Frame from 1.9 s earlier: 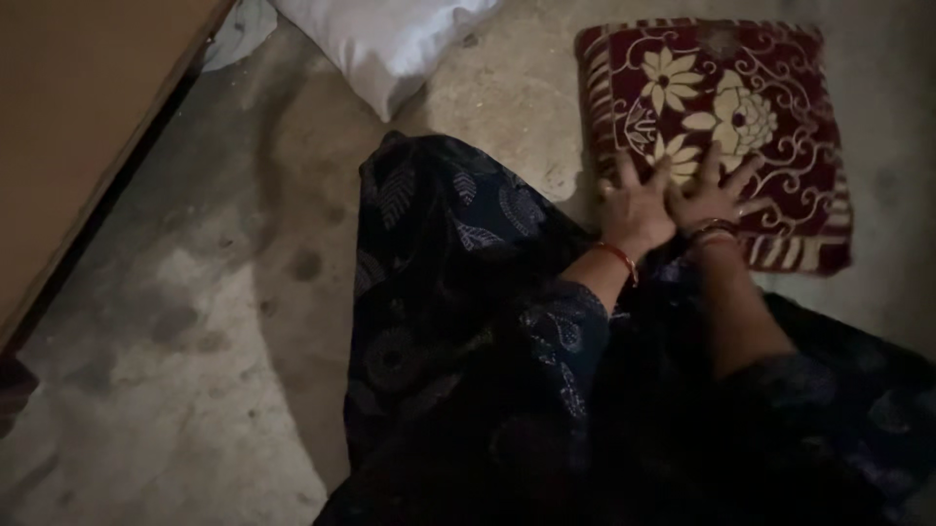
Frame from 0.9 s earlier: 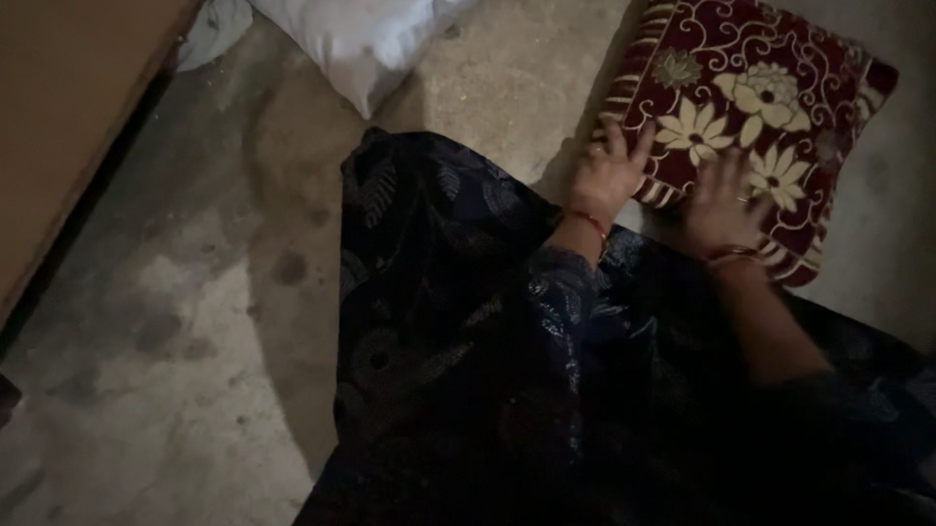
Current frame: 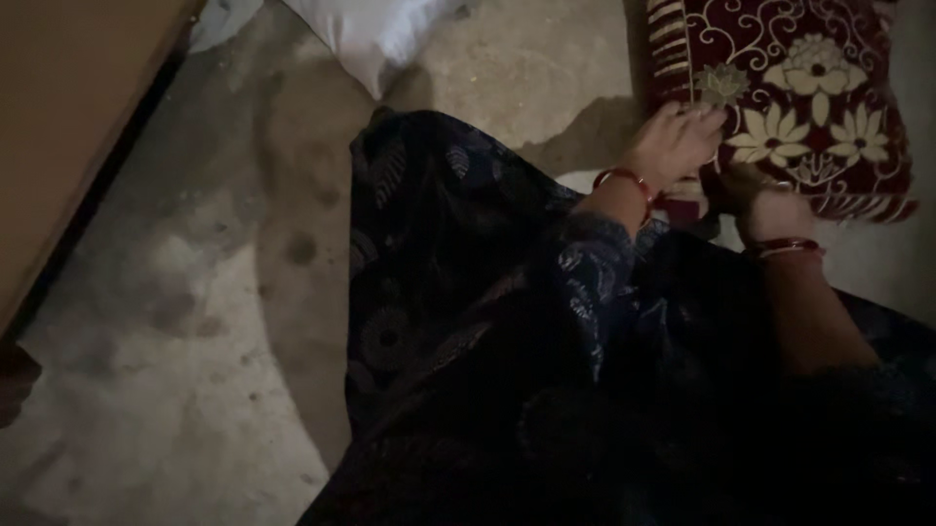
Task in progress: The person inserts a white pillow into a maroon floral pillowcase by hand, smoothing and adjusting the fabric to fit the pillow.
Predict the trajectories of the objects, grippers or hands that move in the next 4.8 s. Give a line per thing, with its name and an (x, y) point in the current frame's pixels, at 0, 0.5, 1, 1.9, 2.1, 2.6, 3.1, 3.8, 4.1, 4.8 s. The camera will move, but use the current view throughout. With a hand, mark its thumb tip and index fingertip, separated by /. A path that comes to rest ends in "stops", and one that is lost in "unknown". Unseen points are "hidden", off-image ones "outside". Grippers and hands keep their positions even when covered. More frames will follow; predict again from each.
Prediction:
maroon floral cushion: (780, 99) (785, 96) (790, 108) (822, 135) (831, 133) (807, 123) (794, 118) (822, 143) (833, 126) (820, 127)
left hand: (690, 152)/(702, 139) (672, 182)/(717, 139) (685, 167)/(718, 140) (710, 161)/(691, 101) (716, 143)/(685, 122) (707, 135)/(678, 137) (700, 97)/(680, 109) (670, 103)/(658, 94) (696, 164)/(687, 157) (692, 147)/(670, 135)
right hand: (721, 198)/(717, 167) (687, 192)/(710, 155) (724, 183)/(743, 145) (665, 204)/(706, 148) (670, 201)/(725, 138) (656, 200)/(728, 133) (710, 207)/(715, 181) (736, 218)/(708, 179) (779, 179)/(791, 163) (657, 212)/(694, 145)

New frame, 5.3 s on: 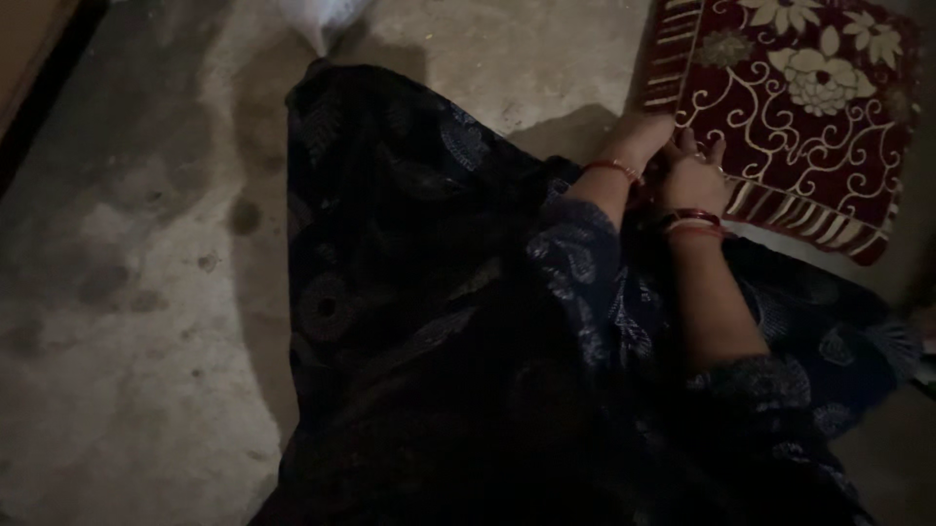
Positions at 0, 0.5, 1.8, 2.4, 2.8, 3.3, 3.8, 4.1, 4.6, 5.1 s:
maroon floral cushion: (787, 114) (799, 116) (805, 98) (769, 105) (774, 131) (781, 135) (786, 126) (798, 132) (910, 206) outside
left hand: (674, 123)/(661, 139) (662, 115)/(660, 122) (745, 97)/(757, 48) (737, 126)/(745, 77) (754, 132)/(755, 75) (781, 135)/(785, 78) (760, 133)/(771, 65) (769, 136)/(780, 68) (901, 223)/outside (870, 235)/(915, 190)
right hand: (651, 179)/(660, 135) (641, 201)/(661, 155) (714, 150)/(726, 116) (719, 169)/(739, 107) (776, 135)/(818, 94) (800, 129)/(833, 86) (772, 117)/(787, 86) (775, 127)/(794, 91) (935, 174)/outside (872, 178)/outside

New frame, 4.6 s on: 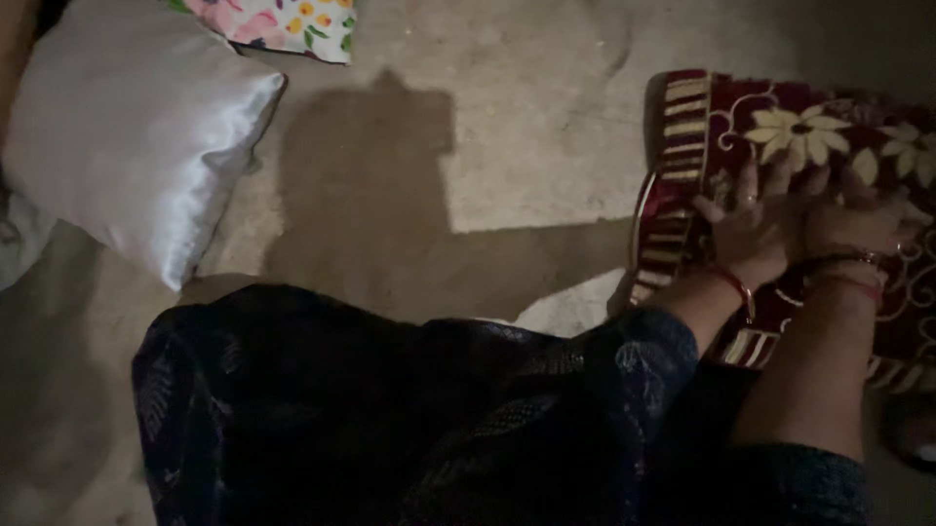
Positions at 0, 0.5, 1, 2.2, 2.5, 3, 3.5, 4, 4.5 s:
maroon floral cushion: (812, 226) (842, 241) (818, 228) (688, 190) stops
white pillow with pink flowers: (278, 22) (278, 22) (278, 22) (278, 22) (278, 22) (278, 22) outside outside outside
left hand: (821, 235)/(825, 170) (803, 249)/(824, 198) (705, 187)/(721, 134) (418, 116)/(388, 79) (395, 98)/(364, 64) (369, 61)/(347, 24) outside outside (377, 10)/(382, 9)
right hand: (831, 182)/(847, 176) (775, 201)/(838, 172) (762, 164)/(813, 129) (424, 119)/(427, 76) (405, 103)/(405, 59) (384, 65)/(378, 16) outside outside (399, 18)/(408, 19)

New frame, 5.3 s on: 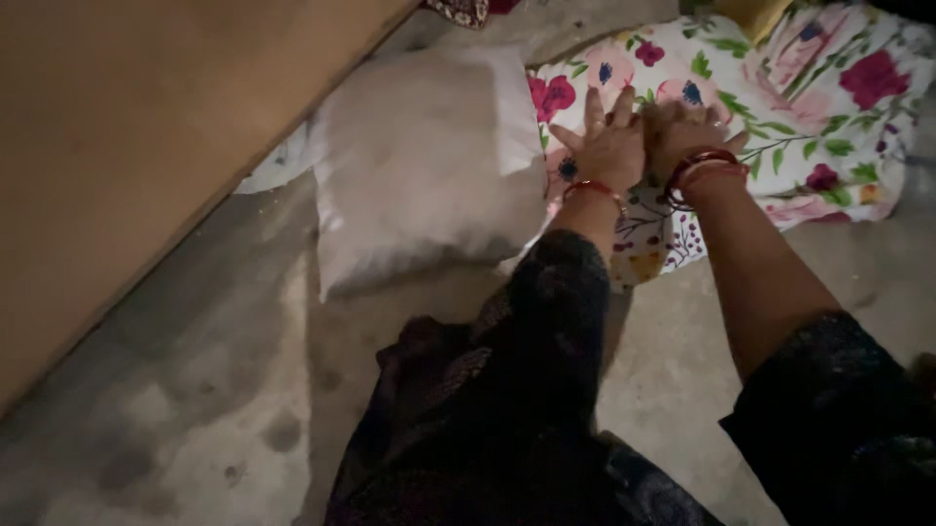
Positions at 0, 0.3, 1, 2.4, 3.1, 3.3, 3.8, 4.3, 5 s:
white satin pillow: (427, 164) (427, 164) (427, 164) (427, 164) (427, 164) (427, 164) (427, 164) (393, 160) (364, 171)
white pillow with pink flowers: (658, 146) (687, 139) (677, 213) (853, 307) (927, 385) (918, 371) (829, 378) stops
white pillow with pink flowers: (834, 102) (847, 124) (813, 113) (912, 160) (916, 165) (787, 143) stops
left hand: (634, 149)/(646, 123) (648, 148)/(675, 107) (661, 256)/(666, 187) (721, 235)/(727, 198) (811, 319)/(825, 287) (785, 292)/(797, 257) (599, 210)/(588, 167) (451, 187)/(445, 145) (419, 185)/(424, 182)
right hand: (648, 161)/(658, 96) (674, 120)/(687, 88) (669, 228)/(674, 186) (728, 237)/(744, 196) (827, 310)/(845, 272) (799, 285)/(824, 249) (598, 207)/(617, 170) (456, 183)/(457, 145) (472, 186)/(491, 187)

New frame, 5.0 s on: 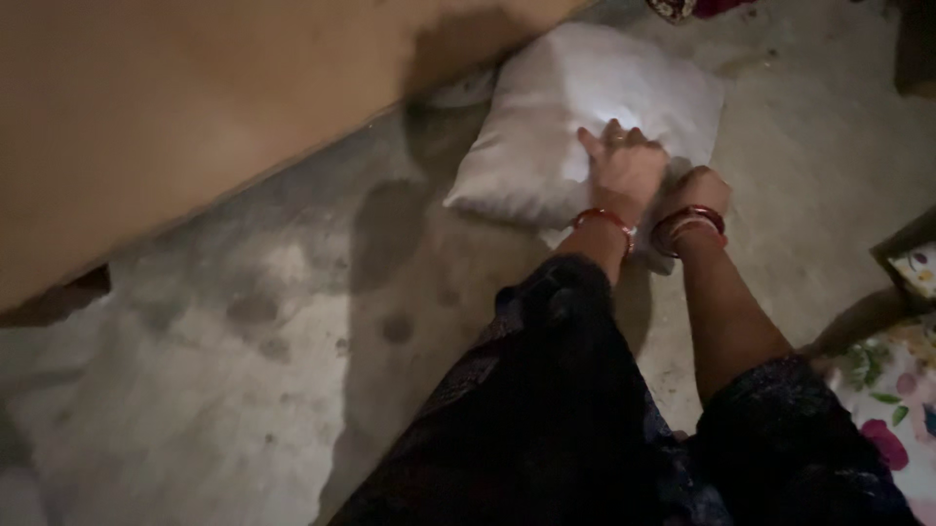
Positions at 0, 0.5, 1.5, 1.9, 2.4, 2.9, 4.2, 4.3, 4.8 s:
white satin pillow: (592, 139) (687, 199) (715, 170) (749, 242) (753, 290) (789, 279) (887, 235) (884, 232) (880, 251)
left hand: (646, 170)/(649, 168) (785, 212)/(791, 213) (734, 150)/(735, 144) (763, 189)/(766, 188) (842, 210)/(836, 197) (833, 280)/(798, 240) (872, 251)/(880, 221) (872, 250)/(882, 223) (880, 277)/(896, 245)
right hand: (668, 186)/(686, 193) (794, 225)/(816, 228) (748, 181)/(761, 182) (774, 224)/(790, 210) (850, 241)/(864, 220) (733, 266)/(767, 231) (803, 277)/(872, 248) (803, 284)/(871, 250) (838, 324)/(880, 286)

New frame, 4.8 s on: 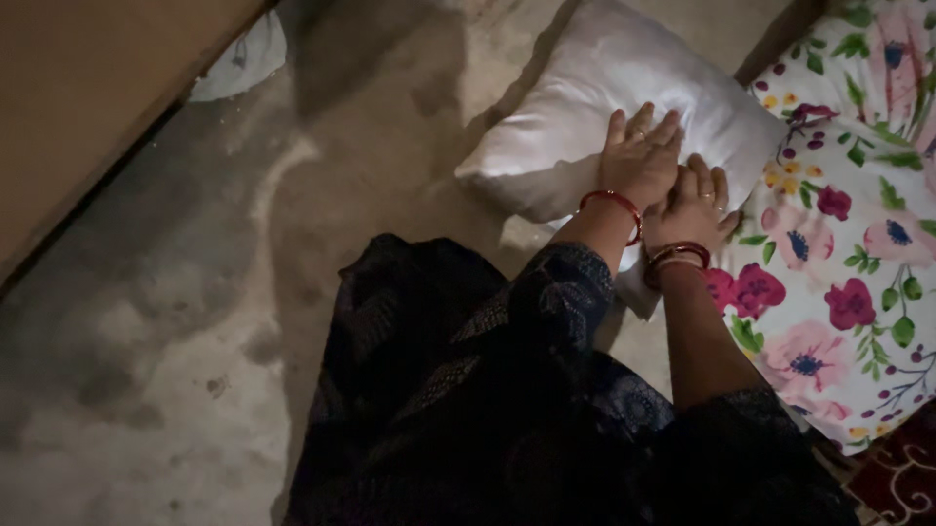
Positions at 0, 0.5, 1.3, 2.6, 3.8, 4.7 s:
white satin pillow: (626, 139) (628, 139) (654, 146) (633, 157) (636, 148) (614, 179)
left hand: (670, 157)/(679, 127) (682, 167)/(684, 144) (610, 232)/(658, 178) (613, 211)/(629, 174) (672, 204)/(656, 151) (766, 229)/(762, 186)
right hand: (656, 203)/(678, 163) (684, 211)/(694, 188) (626, 235)/(664, 185) (648, 257)/(646, 235) (641, 254)/(656, 203) (720, 280)/(771, 222)

